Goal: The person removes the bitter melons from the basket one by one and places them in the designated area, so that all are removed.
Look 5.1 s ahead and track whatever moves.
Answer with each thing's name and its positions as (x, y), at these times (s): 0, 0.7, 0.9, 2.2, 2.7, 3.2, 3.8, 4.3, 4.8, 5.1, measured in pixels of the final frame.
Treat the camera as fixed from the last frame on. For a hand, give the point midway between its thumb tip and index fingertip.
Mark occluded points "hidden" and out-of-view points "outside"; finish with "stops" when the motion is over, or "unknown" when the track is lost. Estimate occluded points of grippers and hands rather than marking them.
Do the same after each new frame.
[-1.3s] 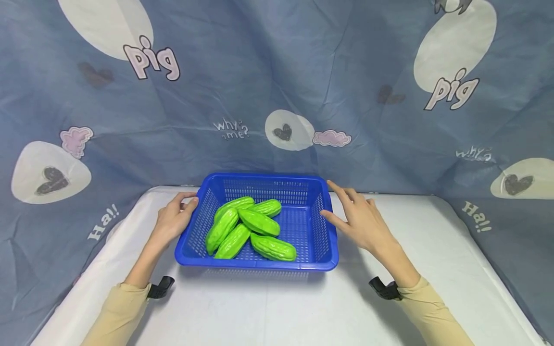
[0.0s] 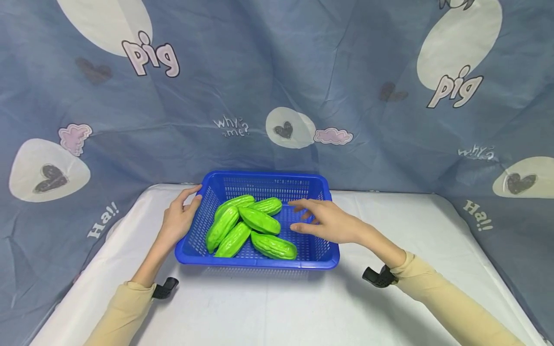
green bitter melon: (274, 247) (274, 247) (274, 247) (272, 251) (271, 253) (272, 252) (272, 250) (279, 241) (297, 210) (312, 193)
right hand: (284, 215) (279, 220) (278, 222) (268, 239) (265, 249) (264, 253) (265, 248) (273, 236) (293, 207) (309, 192)

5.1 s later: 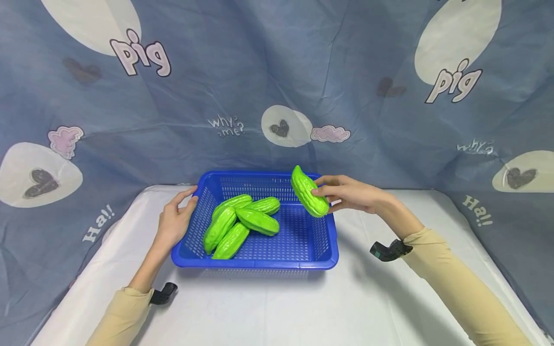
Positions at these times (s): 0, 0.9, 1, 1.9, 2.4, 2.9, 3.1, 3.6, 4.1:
green bitter melon: (309, 192) (337, 183) (337, 183) (338, 199) (337, 200) stops
right hand: (307, 192) (335, 183) (336, 184) (331, 200) (331, 203) (332, 200) (332, 200) (337, 196) (340, 188)

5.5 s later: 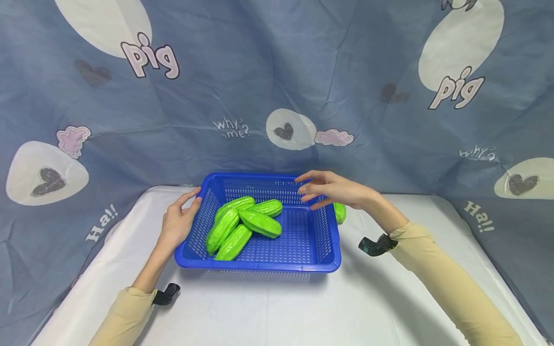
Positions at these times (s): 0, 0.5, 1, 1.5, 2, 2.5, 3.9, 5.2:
green bitter melon: (261, 224) (261, 224) (261, 224) (261, 224) (261, 224) (261, 223) (259, 216) (285, 200)
right hand: (294, 186) (274, 196) (267, 202) (261, 208) (251, 213) (252, 220) (250, 209) (282, 191)

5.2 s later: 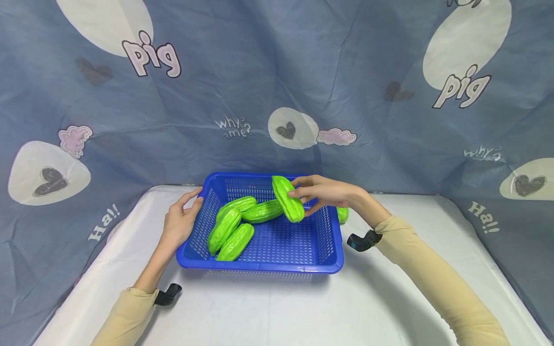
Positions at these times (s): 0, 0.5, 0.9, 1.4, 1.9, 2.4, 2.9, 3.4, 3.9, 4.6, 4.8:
green bitter melon: (287, 199) (300, 193) (310, 191) (320, 188) (336, 188) (350, 188) (357, 191) (360, 198) (359, 204) stops
right hand: (284, 190) (297, 185) (308, 182) (320, 181) (334, 183) (347, 184) (356, 186) (359, 193) (356, 199) (352, 200) (352, 201)

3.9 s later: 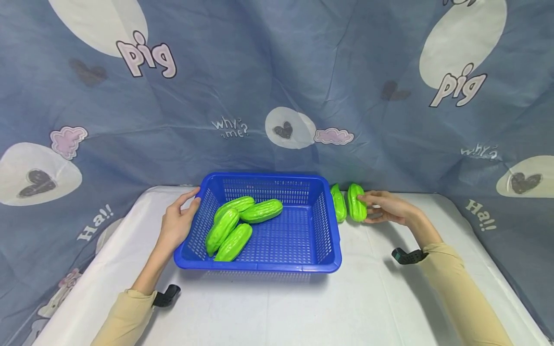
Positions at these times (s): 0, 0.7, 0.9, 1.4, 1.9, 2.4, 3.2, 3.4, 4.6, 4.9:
right hand: (354, 197) (350, 199) (349, 200) (351, 201) (350, 202) (355, 201) (354, 187) (348, 184) (303, 183) (295, 186)

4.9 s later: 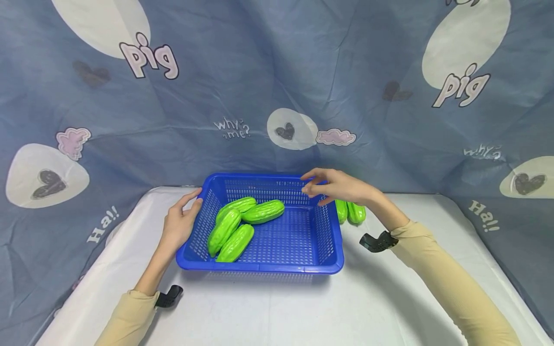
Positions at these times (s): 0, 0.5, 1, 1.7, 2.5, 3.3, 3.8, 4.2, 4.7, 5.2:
right hand: (297, 186) (285, 186) (272, 190) (260, 194) (257, 200) (254, 207) (255, 214) (254, 217) (255, 216) (257, 210)

